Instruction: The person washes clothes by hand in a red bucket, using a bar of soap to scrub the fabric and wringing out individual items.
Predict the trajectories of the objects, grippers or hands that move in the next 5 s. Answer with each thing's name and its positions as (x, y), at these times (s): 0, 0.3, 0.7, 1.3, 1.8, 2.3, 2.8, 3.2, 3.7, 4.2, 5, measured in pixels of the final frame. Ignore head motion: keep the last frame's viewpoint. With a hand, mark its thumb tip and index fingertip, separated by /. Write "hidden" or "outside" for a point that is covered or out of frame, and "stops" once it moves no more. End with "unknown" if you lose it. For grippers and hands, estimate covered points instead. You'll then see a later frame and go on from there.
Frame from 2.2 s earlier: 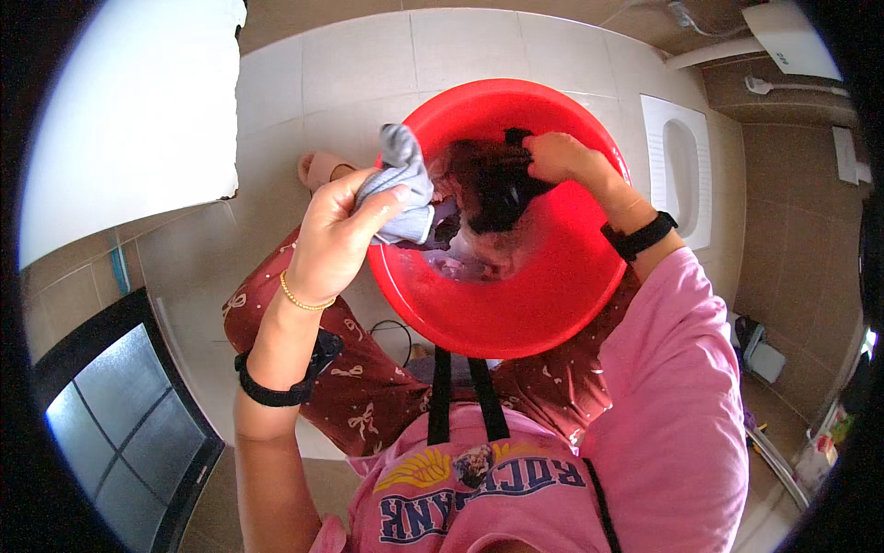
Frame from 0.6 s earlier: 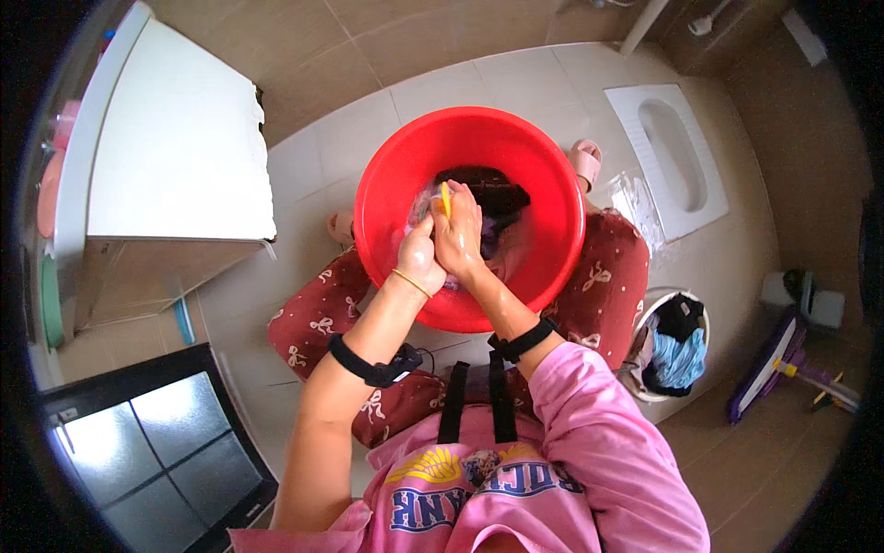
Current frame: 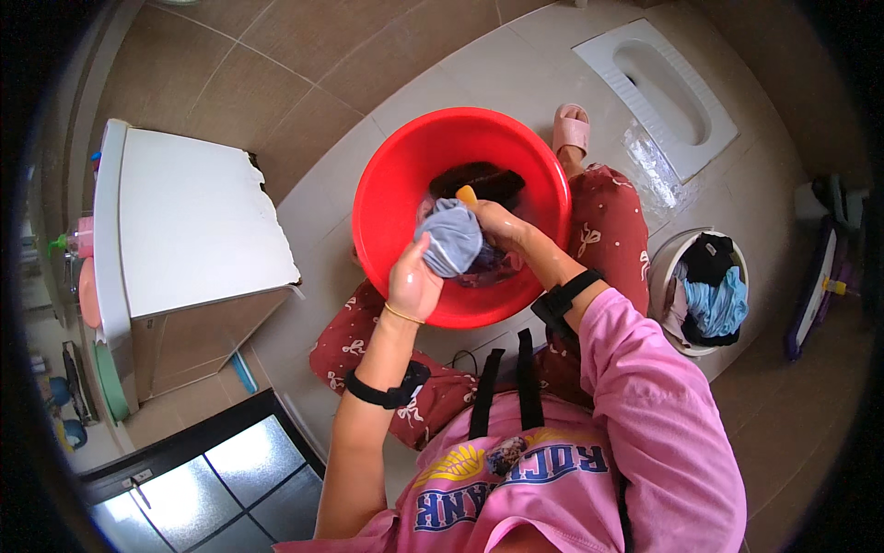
dark gray and light blue underwear: (450, 236) (436, 214) (467, 217) (427, 253) (432, 237) (433, 226) (427, 269) (446, 234) (406, 261) (415, 248) (462, 243)
yellow soap bar: (467, 196) (487, 175) (412, 217) (427, 178) (467, 197) (474, 159) (429, 208) (394, 256) (427, 232) (501, 181) (471, 178)
left hand: (431, 229)/(453, 214) (398, 228)/(402, 217) (412, 217)/(436, 198) (463, 254)/(457, 217) (433, 218)/(446, 200) (391, 228)/(412, 219) (471, 257)/(467, 223) (403, 232)/(429, 212) (389, 225)/(417, 219) (393, 220)/(431, 211) (431, 228)/(452, 217)
right hand: (460, 200)/(456, 210) (460, 191)/(463, 195) (410, 231)/(419, 206) (424, 195)/(438, 178) (454, 200)/(450, 202) (443, 177)/(447, 179) (430, 218)/(444, 195) (414, 247)/(408, 222) (428, 229)/(429, 218) (479, 185)/(471, 187) (469, 193)/(480, 178)

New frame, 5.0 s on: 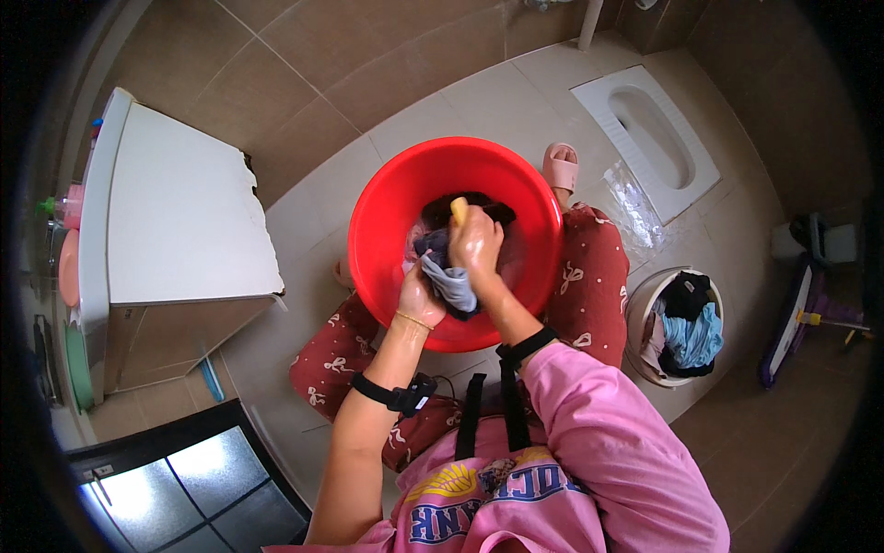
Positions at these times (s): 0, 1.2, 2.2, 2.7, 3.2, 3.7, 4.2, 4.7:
dark gray and light blue underwear: (446, 272) (429, 259) (464, 242) (439, 276) (398, 247) (449, 263) (471, 277) (429, 230)
yellow soap bar: (459, 210) (445, 235) (469, 221) (469, 221) (469, 221) (469, 221) hidden hidden
left hand: (417, 257)/(439, 246) (411, 244)/(427, 244) (491, 239)/(485, 235) (421, 223)/(422, 239) (359, 225)/(377, 216) (435, 227)/(428, 236) (434, 252)/(439, 229) (439, 217)/(425, 210)
right hand: (455, 224)/(467, 210) (434, 237)/(427, 236) (486, 235)/(460, 237) (442, 239)/(434, 246) (454, 253)/(451, 249) (455, 234)/(444, 240) (435, 253)/(406, 227) (403, 244)/(353, 195)

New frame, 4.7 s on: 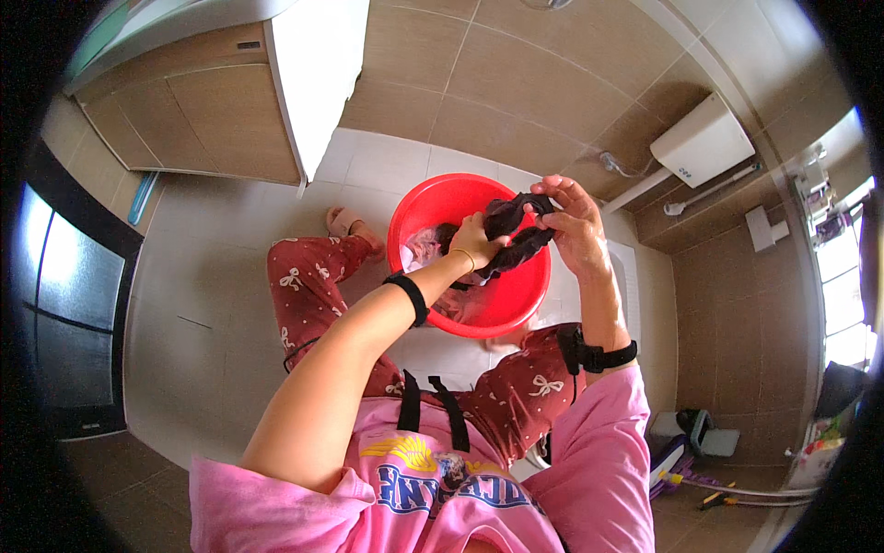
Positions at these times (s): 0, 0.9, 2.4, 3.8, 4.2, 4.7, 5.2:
dark gray and light blue underwear: (517, 232) (483, 237) (476, 239) (478, 212) (475, 214) (475, 217) (465, 218)
left hand: (500, 236)/(488, 226) (399, 178)/(403, 173) (494, 169)/(501, 181) (462, 148)/(466, 145) (419, 130)/(419, 133) (392, 145)/(391, 148) (392, 152)/(397, 155)
right hand: (551, 220)/(550, 179) (572, 255)/(571, 251) (517, 261)/(528, 246) (519, 231)/(524, 224) (539, 245)/(546, 237) (551, 234)/(548, 231) (546, 257)/(547, 258)

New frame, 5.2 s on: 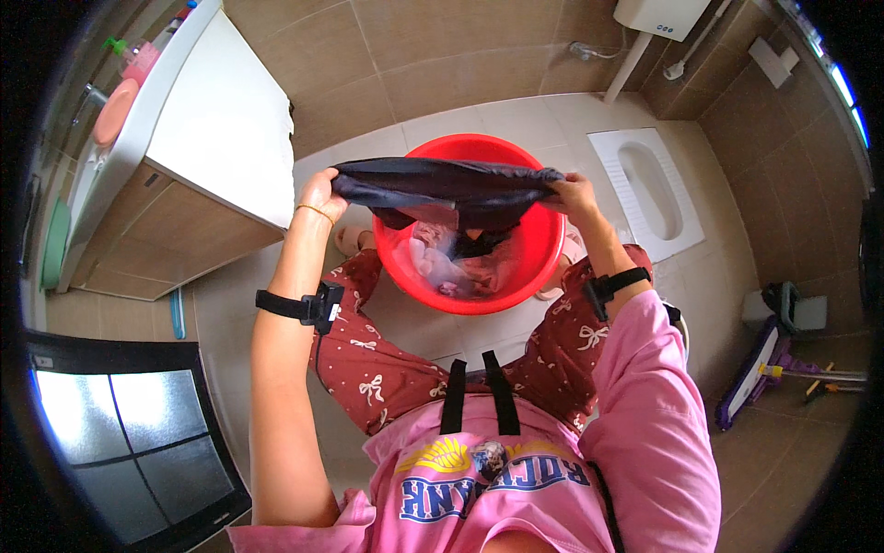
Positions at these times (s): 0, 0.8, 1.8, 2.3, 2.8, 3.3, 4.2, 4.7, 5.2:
dark gray and light blue underwear: (445, 189) (459, 195) (497, 223) (476, 239) (471, 210) (471, 232) (452, 240) (462, 211) (473, 230)
left hand: (340, 167)/(348, 165) (361, 161)/(371, 167) (466, 185)/(476, 184) (468, 193)/(465, 206) (470, 202)/(464, 193) (465, 205)/(459, 211) (439, 216)/(440, 232) (482, 218)/(485, 210) (492, 230)/(488, 245)
right hand: (552, 187)/(555, 187) (571, 196)/(568, 183) (536, 197)/(514, 197) (492, 212)/(477, 215) (517, 207)/(489, 214) (472, 223)/(466, 222) (457, 228)/(456, 223) (484, 214)/(474, 216) (472, 234)/(466, 229)

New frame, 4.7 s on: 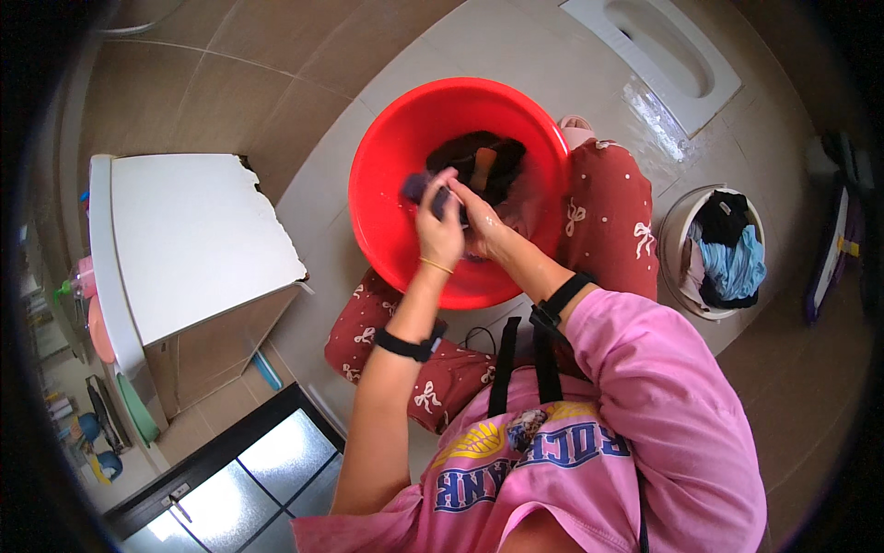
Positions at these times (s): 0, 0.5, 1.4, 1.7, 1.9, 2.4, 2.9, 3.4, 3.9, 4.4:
dark gray and light blue underwear: (430, 194) (454, 205) (445, 209) (447, 207) (463, 199) (431, 183) (463, 230) (409, 216) (453, 242) (439, 216)
left hand: (453, 193)/(453, 180) (469, 203)/(477, 214) (426, 200)/(424, 203) (479, 221)/(476, 213) (458, 206)/(454, 207) (410, 202)/(420, 182) (430, 181)/(437, 203) (363, 214)/(374, 204) (434, 193)/(436, 204) (401, 191)/(404, 185)
right hand: (456, 183)/(451, 184) (457, 206)/(450, 202) (446, 188)/(447, 185) (449, 184)/(451, 195) (446, 198)/(449, 200) (422, 212)/(426, 214) (451, 191)/(443, 200) (460, 195)/(475, 147) (447, 204)/(434, 210) (450, 167)/(424, 184)

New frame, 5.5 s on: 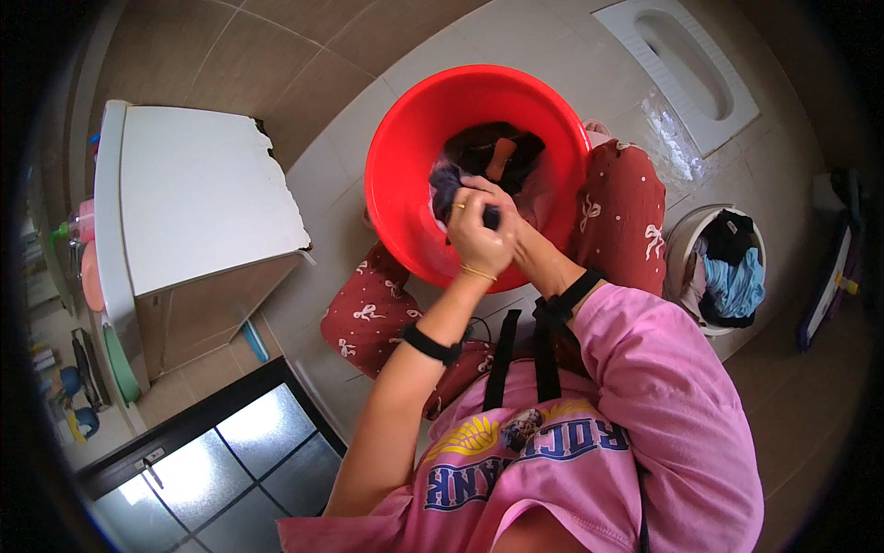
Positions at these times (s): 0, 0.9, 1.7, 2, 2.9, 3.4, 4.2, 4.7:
dark gray and light blue underwear: (452, 196) (440, 199) (458, 220) (463, 231) (471, 185) (450, 192) (456, 180) (479, 203)
left hand: (499, 201)/(490, 197) (501, 190)/(498, 198) (481, 240)/(477, 227) (471, 229)/(471, 230) (476, 176)/(467, 179) (438, 172)/(450, 162) (457, 179)/(444, 155) (495, 190)/(490, 195)
right hand: (480, 183)/(474, 185) (479, 193)/(470, 201) (510, 180)/(511, 174) (507, 177)/(507, 172) (474, 178)/(467, 179) (457, 184)/(463, 173) (488, 145)/(455, 157) (478, 184)/(473, 179)

